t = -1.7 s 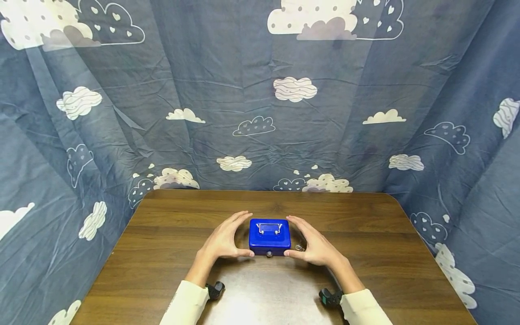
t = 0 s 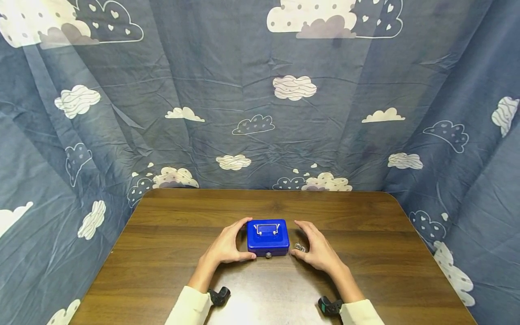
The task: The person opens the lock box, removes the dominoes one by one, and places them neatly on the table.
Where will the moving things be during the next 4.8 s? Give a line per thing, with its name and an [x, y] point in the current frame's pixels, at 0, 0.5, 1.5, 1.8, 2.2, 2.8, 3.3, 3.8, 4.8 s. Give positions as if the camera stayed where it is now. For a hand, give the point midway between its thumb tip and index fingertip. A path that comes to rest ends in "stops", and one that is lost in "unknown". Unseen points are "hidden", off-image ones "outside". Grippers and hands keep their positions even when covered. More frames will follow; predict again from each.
small silver keys on a ring: [301, 247] [301, 247] [300, 245] [299, 243] [299, 243] [298, 237] [297, 238] [299, 236] [280, 248]
right hand: [301, 235] [304, 240] [306, 245] [307, 245] [304, 246] [310, 242] [309, 240] [309, 238] [290, 249]

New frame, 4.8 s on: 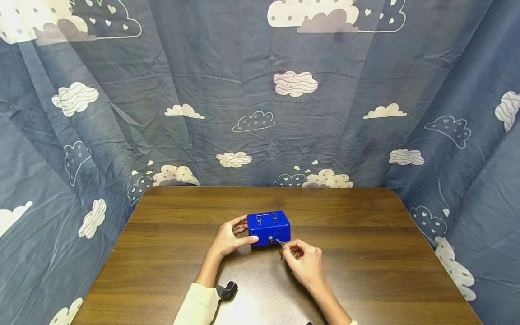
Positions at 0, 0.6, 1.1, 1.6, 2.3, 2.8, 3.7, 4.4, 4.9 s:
small silver keys on a ring: [282, 246] [275, 246] [273, 246] [272, 245] [271, 244] stops
right hand: [292, 247] [287, 250] [284, 250] [282, 249] [280, 248] [278, 246] stops

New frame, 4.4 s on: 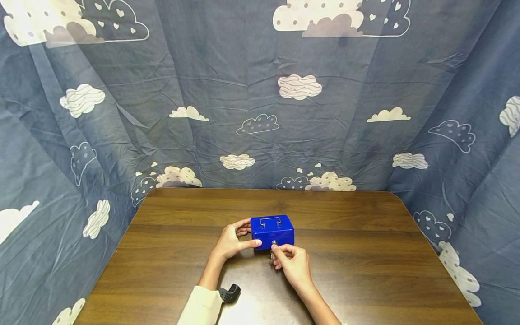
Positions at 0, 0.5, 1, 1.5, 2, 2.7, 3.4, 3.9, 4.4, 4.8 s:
small silver keys on a ring: [273, 248] [272, 248] [271, 246] [274, 260] stops
right hand: [279, 249] [278, 247] [280, 246] [295, 242] [295, 236] [295, 240] [295, 241] [297, 238] stops

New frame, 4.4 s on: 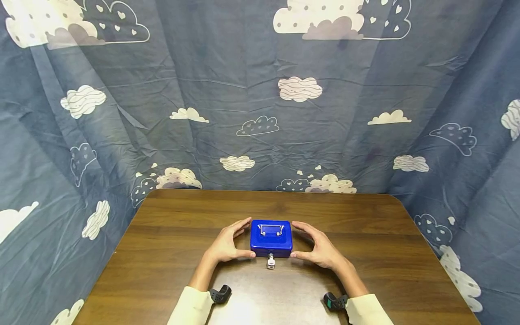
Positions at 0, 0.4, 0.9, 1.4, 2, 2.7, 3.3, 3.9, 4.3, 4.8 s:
left hand: [260, 235] [260, 236] [261, 236] [260, 235] [258, 233] [259, 231] [260, 227] [260, 222] [261, 218] [259, 212]
right hand: [298, 238] [297, 238] [297, 238] [297, 238] [297, 237] [297, 235] [298, 230] [298, 224] [298, 220] [299, 214]

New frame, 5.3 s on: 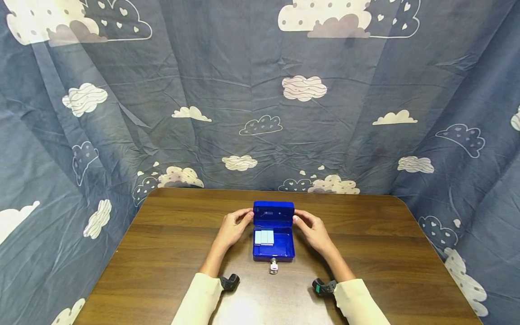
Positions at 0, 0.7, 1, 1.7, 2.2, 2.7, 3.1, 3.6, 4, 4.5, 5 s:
left hand: [261, 211] [262, 218] [263, 225] [266, 239] stops
right hand: [300, 214] [301, 217] [301, 219] [286, 229] [280, 233] [277, 237] [276, 239] [275, 239] [275, 238] [277, 238] [281, 236]

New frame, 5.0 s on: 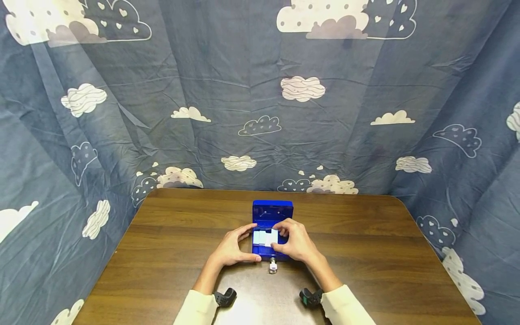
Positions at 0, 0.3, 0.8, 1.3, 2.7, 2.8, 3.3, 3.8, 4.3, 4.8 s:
light blue domino: [275, 237] [279, 235] [286, 233] [295, 234] [300, 243] [300, 243] [300, 244] stops
right hand: [280, 236] [285, 234] [292, 232] [300, 234] [306, 244] [306, 244] [306, 245] [306, 244] [304, 237] [295, 232]

